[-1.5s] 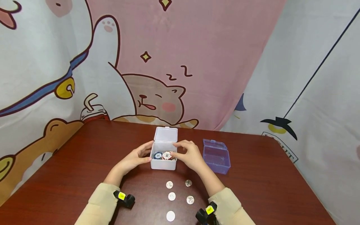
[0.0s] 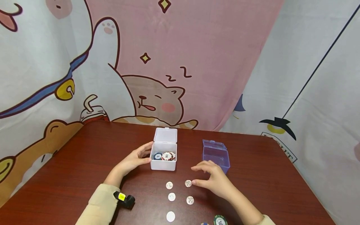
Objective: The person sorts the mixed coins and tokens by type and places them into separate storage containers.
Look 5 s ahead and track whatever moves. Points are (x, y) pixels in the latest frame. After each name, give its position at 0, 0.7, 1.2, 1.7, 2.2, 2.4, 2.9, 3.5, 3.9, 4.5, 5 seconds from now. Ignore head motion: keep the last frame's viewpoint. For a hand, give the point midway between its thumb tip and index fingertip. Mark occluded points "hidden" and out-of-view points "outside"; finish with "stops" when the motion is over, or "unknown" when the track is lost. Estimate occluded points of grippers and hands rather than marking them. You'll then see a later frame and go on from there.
green poker chip: (220, 221) (220, 221) (220, 221) (220, 221) (221, 222) (220, 222) (219, 220) (215, 216) (209, 209) (199, 193) (190, 180)
right hand: (195, 177) (206, 194) (214, 207) (219, 218) (220, 223) (220, 223) (219, 224) (216, 219) (210, 212) (200, 195) (191, 182)

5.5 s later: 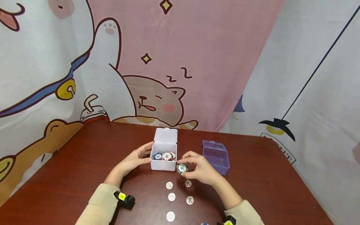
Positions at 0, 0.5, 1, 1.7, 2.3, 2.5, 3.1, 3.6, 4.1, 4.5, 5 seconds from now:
green poker chip: (182, 168) (176, 157) (173, 151) (169, 152) (169, 156) stops
right hand: (183, 170) (177, 158) (174, 153) (171, 153) (173, 151) (174, 150) (180, 160) (185, 173) (189, 187) (195, 198) (205, 213)

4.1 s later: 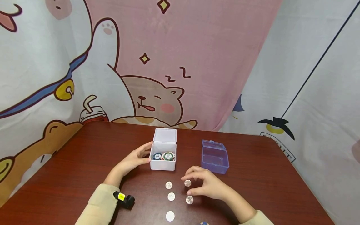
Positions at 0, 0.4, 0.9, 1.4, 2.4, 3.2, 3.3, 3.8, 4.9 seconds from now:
blue poker chip: (204, 224) (204, 224) (204, 224) (204, 224) (203, 224) (199, 214) (199, 212) (197, 197) (187, 165)
right hand: (188, 187) (194, 198) (204, 212) (205, 223) outside (204, 215) (203, 213) (202, 199) (191, 167)

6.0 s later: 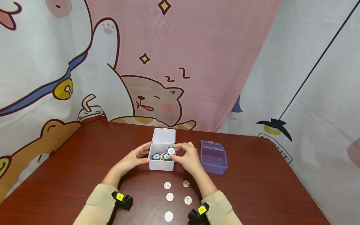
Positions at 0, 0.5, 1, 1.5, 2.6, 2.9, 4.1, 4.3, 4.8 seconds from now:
blue poker chip: (171, 151) (167, 150) (166, 150) (157, 156) stops
right hand: (175, 153) (171, 152) (170, 152) (172, 150) (202, 155) (215, 157) (234, 158) (233, 157) (230, 157)

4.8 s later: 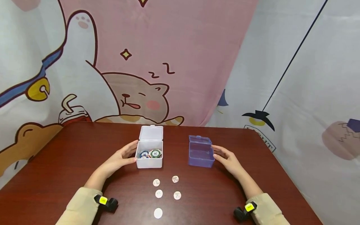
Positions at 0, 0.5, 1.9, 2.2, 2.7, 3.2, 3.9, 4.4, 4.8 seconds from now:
silver coin: (156, 182) (156, 182) (156, 182) (156, 182) (156, 183) (155, 183) (160, 183) (171, 179) (178, 170)
left hand: (141, 150) (135, 153) (160, 183) (160, 184) (160, 186) (159, 186) (163, 182) (175, 178) (182, 169)

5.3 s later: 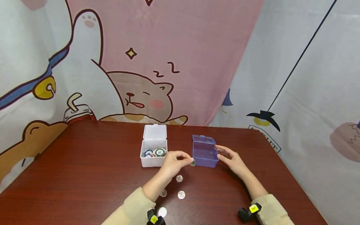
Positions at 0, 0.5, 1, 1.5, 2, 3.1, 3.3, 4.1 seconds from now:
silver coin: (192, 162) (197, 152) (199, 147) (199, 147) hidden (198, 156) stops
left hand: (196, 160) (201, 150) (202, 145) (203, 145) (203, 146) (202, 156) (199, 160) (190, 173)

